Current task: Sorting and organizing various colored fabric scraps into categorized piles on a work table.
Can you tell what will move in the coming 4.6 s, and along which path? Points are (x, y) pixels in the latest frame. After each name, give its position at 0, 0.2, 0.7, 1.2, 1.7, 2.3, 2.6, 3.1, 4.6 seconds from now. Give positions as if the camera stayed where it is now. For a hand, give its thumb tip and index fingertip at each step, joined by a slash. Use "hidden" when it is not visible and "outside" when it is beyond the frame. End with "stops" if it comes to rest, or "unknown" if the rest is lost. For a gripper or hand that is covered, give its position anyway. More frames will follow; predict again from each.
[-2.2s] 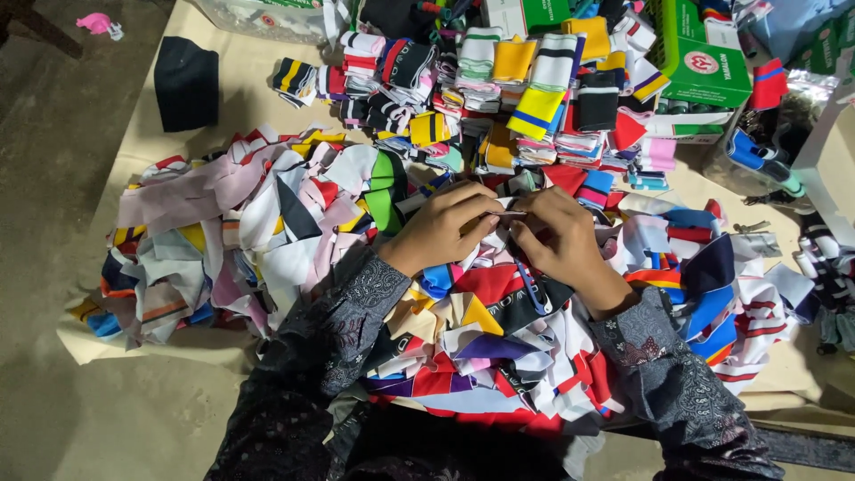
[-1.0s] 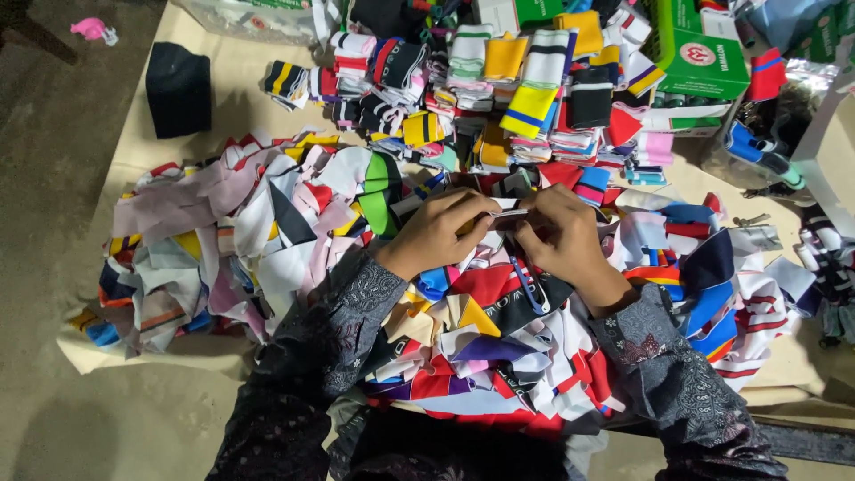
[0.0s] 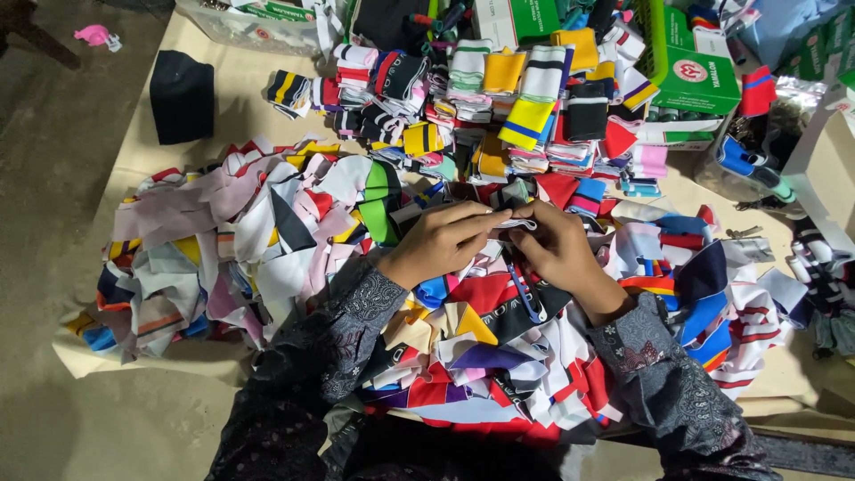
left hand: (488, 225)/(511, 217) (496, 230)/(511, 221) (498, 236)/(514, 222) (515, 228)/(533, 189) (507, 226)/(529, 207) (500, 222)/(522, 218) (504, 234)/(511, 205) (510, 235)/(502, 204) (499, 226)/(504, 213)
right hand: (514, 233)/(512, 221) (513, 233)/(510, 222) (523, 214)/(525, 206) (525, 213)/(530, 204) (524, 217)/(512, 204) (516, 228)/(506, 207) (525, 221)/(514, 212) (519, 221)/(513, 220) (519, 225)/(510, 215)

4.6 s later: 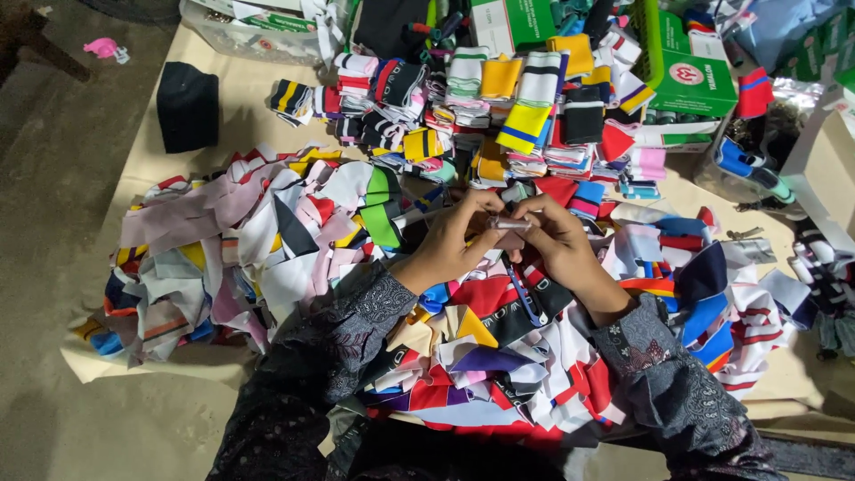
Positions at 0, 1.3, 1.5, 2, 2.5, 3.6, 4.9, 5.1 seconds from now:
small folded brown and white fabric strip: (510, 228) (509, 215) (510, 217) (510, 224) (510, 212) (483, 196) (547, 197) (636, 163)
left hand: (500, 225)/(504, 212) (502, 222)/(505, 206) (505, 224)/(506, 222) (502, 221)/(502, 229) (502, 221)/(508, 220) (483, 196)/(483, 194) (504, 222)/(508, 213) (508, 233)/(512, 224)
right hand: (519, 224)/(511, 215) (513, 224)/(509, 215) (511, 224)/(509, 213) (503, 232)/(505, 219) (514, 221)/(512, 212) (508, 226)/(507, 209) (554, 190)/(550, 186) (646, 163)/(643, 156)

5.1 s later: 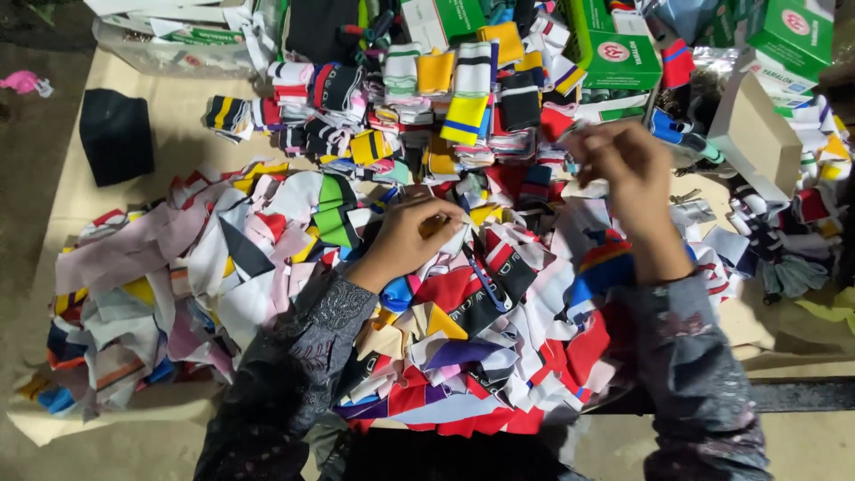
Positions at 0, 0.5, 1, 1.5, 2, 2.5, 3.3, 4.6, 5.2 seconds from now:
small folded brown and white fabric strip: (572, 142) (579, 221) (595, 223) (563, 204) (539, 181) (537, 179) stops
long brown fabric strip with white edges: hidden hidden (429, 192) (429, 192) (429, 192) (429, 192) (429, 192) (407, 202) (508, 273)
left hand: (461, 225)/(465, 216) (467, 232)/(474, 226) (551, 297)/(546, 271) (551, 287)/(539, 267) (550, 287)/(539, 271) (548, 284)/(537, 268) (533, 251)/(534, 225) (419, 199)/(414, 196) (487, 254)/(495, 257)
right hand: (582, 141)/(579, 134) (580, 226)/(572, 225) (604, 229)/(596, 220) (577, 210)/(582, 208) (545, 178)/(545, 179) (544, 174)/(538, 175) (568, 216)/(574, 195) (521, 281)/(512, 234) (537, 230)/(516, 219)

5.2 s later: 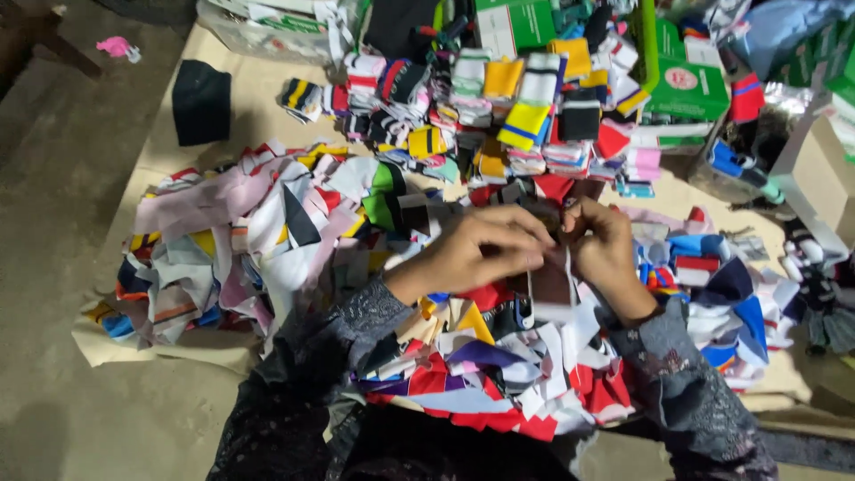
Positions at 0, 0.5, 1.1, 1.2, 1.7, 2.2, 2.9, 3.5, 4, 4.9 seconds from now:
long brown fabric strip with white edges: (550, 278) (517, 240) (494, 239) (494, 240) (490, 239) (512, 234) (477, 219) (480, 209) (482, 189) (529, 248)
left hand: (537, 253)/(544, 257) (483, 219)/(517, 202) (470, 208)/(481, 190) (468, 208)/(480, 193) (472, 207)/(476, 205) (481, 214)/(488, 217) (466, 203)/(464, 205) (469, 201)/(468, 188) (451, 185)/(440, 161) (509, 238)/(522, 205)
right hand: (583, 243)/(564, 229) (522, 244)/(524, 213) (562, 288)/(530, 258) (569, 279)/(547, 244) (548, 217)/(537, 190) (520, 197)/(515, 202) (543, 221)/(541, 195) (475, 205)/(467, 179) (525, 206)/(512, 214) (534, 234)/(524, 235)

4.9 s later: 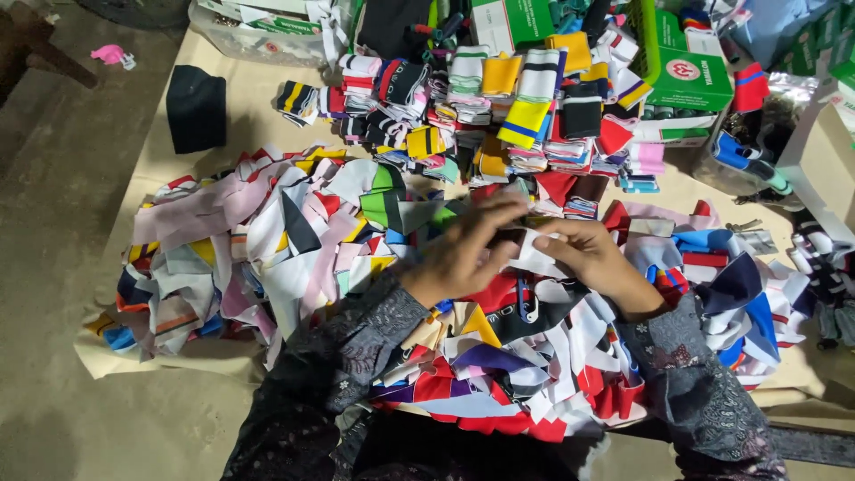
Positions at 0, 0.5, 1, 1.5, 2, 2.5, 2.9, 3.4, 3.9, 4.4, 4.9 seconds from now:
long brown fabric strip with white edges: (532, 249) (517, 244) (528, 250) (528, 250) (529, 250) (528, 248) (533, 235) (521, 233) (535, 231) (552, 239) (547, 240)
left hand: (511, 239)/(523, 206) (486, 231)/(493, 234) (485, 226)/(485, 234) (487, 232)/(487, 236) (490, 233)/(490, 234) (486, 228)/(490, 237) (476, 215)/(481, 224) (479, 217)/(484, 223) (504, 243)/(515, 243) (550, 252)/(549, 251) (537, 239)/(535, 234)
right hand: (537, 235)/(526, 236) (534, 246)/(534, 238) (586, 250)/(588, 229) (641, 256)/(637, 226) (628, 296)/(607, 256) (576, 235)/(561, 220) (566, 248)/(569, 242) (539, 238)/(549, 233) (551, 226)/(551, 226) (557, 235)/(546, 228) (552, 239)/(545, 226)

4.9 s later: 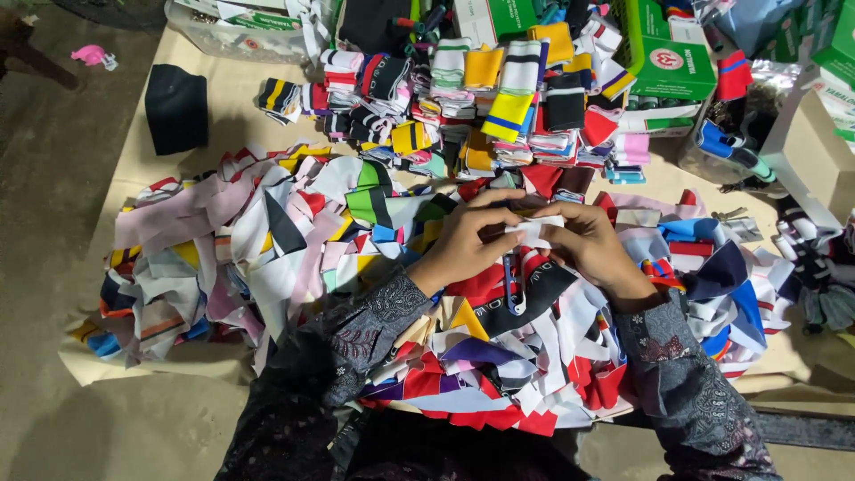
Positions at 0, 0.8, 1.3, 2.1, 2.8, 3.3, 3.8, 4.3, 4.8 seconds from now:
long brown fabric strip with white edges: (533, 231) (530, 223) (522, 225) (511, 222) (487, 187) (495, 192) (508, 185) (505, 186) (513, 187)
left hand: (522, 231)/(520, 226) (529, 230)/(523, 228) (522, 228)/(515, 220) (476, 234)/(471, 223) (383, 184)/(397, 157) (394, 176)/(398, 183) (420, 182)/(408, 191) (416, 183)/(406, 166) (420, 186)/(420, 174)
right hand: (538, 231)/(531, 218) (533, 217)/(530, 220) (518, 234)/(516, 225) (567, 195)/(566, 206) (598, 188)/(596, 198) (608, 189)/(609, 197) (615, 180)/(614, 190) (611, 182)/(607, 191) (621, 184)/(621, 190)

